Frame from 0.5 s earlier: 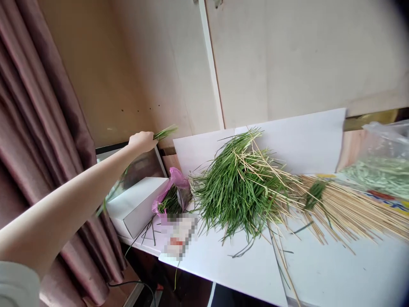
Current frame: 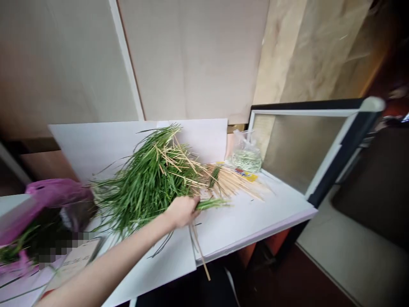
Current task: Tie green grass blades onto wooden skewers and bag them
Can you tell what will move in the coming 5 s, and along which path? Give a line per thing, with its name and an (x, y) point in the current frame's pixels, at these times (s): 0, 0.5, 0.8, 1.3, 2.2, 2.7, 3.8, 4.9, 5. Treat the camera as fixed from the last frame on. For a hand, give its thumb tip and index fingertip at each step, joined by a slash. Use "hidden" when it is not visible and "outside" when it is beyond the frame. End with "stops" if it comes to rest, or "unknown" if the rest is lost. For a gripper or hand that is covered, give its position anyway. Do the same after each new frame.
small bunch of green grass blades: (182, 211) (190, 223) (209, 200) stops
wooden skewer: hidden hidden hidden (236, 180) (238, 231) hidden (242, 243) stops
single green grass blade: hidden hidden hidden hidden (204, 207) (208, 210) (210, 215) (211, 219) (211, 219)
left hand: (196, 210)/(195, 208) (209, 223)/(209, 216) (217, 218)/(219, 211) (221, 225)/(224, 225) (213, 200)/(212, 198) (220, 208)/(219, 205) (223, 211)/(222, 210) (223, 213)/(221, 216) (224, 215)/(223, 218)

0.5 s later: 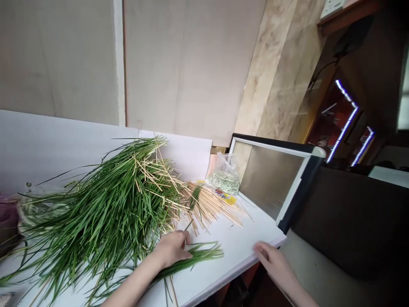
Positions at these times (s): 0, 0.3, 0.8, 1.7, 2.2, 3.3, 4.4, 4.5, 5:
small bunch of green grass blades: (176, 264) (199, 232) stops
wooden skewer: hidden hidden (218, 203) (220, 266) hidden (224, 281) (222, 285) (222, 285) (223, 280)
single green grass blade: hidden hidden hidden (185, 235) (189, 241) (191, 246) (192, 252) (193, 251) (200, 291)
left hand: (190, 256)/(189, 247) (198, 250)/(201, 240) (201, 259)/(204, 258) (196, 227)/(195, 224) (204, 238)/(201, 234) (206, 242)/(204, 239) (206, 243)/(203, 247) (208, 246)/(205, 250) (219, 273)/(221, 281)
right hand: (255, 248)/(253, 255) (228, 209)/(230, 209) (228, 211)/(231, 212) (236, 286)/outside unknown

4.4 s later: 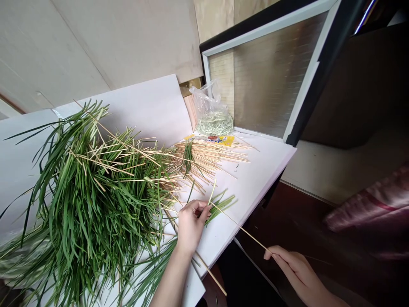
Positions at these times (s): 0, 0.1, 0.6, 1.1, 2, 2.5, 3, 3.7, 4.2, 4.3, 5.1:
wooden skewer: (241, 227) (241, 227) (241, 223) (255, 221) (262, 204) (254, 221) (242, 224) stops
single green grass blade: (199, 220) (199, 220) (220, 252) (229, 253) (240, 249) (205, 218) (202, 222) (202, 223) (204, 224) (205, 224) (204, 221)
left hand: (211, 205)/(210, 208) (213, 207)/(213, 211) (234, 226)/(239, 231) (246, 246)/(236, 231) (246, 255)/(246, 248) (220, 207)/(219, 200) (213, 203)/(212, 194) (213, 203)/(213, 196) (215, 204)/(213, 200) stops
right hand: (275, 253)/(265, 261) (275, 254)/(264, 261) (272, 250)/(263, 257) (276, 241)/(271, 252) (273, 234)/(277, 251) (276, 241)/(281, 262) (273, 248)/(276, 268) stops

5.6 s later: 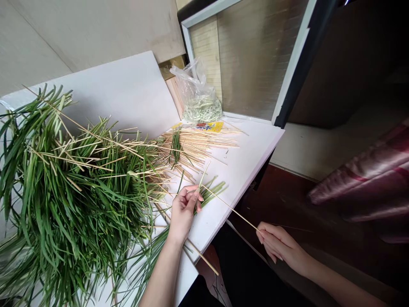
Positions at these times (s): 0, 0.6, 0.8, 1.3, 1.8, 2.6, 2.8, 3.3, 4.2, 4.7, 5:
single green grass blade: (193, 211) (195, 209) (195, 209) (203, 214) (214, 229) (206, 237) (206, 237) (206, 238) stops
left hand: (201, 191)/(201, 188) (202, 192)/(202, 192) (204, 192)/(203, 192) (216, 203)/(218, 205) (227, 216)/(233, 218) (197, 207)/(200, 206) (198, 206)/(201, 198) (201, 197)/(198, 188) (200, 192)/(199, 187) (205, 200)/(202, 187) (201, 194)/(199, 187)

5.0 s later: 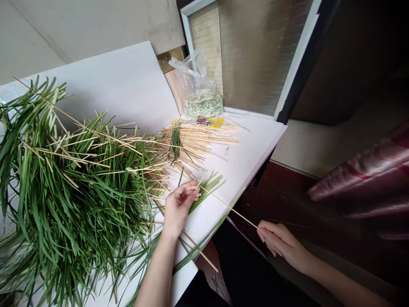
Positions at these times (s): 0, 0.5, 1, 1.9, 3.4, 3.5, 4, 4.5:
single green grass blade: (188, 200) (188, 202) (188, 201) (189, 202) (206, 227) (207, 228) (201, 234) (201, 234)
left hand: (201, 192)/(198, 184) (202, 192)/(199, 188) (202, 191)/(198, 187) (203, 192)/(200, 189) (227, 212)/(223, 217) (226, 212)/(223, 214) (202, 200)/(205, 196) (196, 195)/(196, 191)

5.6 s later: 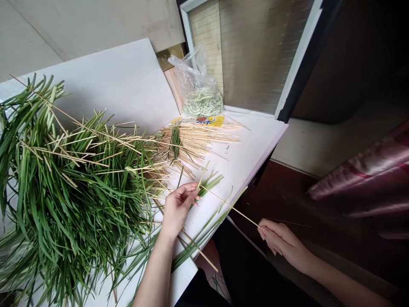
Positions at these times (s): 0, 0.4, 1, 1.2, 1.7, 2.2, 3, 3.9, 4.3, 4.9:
single green grass blade: (190, 202) (191, 202) (191, 202) (191, 202) (191, 201) (191, 202) (194, 203) (205, 214) (208, 221) (202, 227)
left hand: (200, 191)/(200, 185) (200, 192)/(200, 188) (201, 190)/(200, 187) (201, 190)/(200, 188) (201, 190)/(200, 187) (201, 190)/(200, 187) (201, 192)/(202, 190) (214, 203)/(216, 203) (219, 209)/(224, 209) (200, 197)/(201, 196)

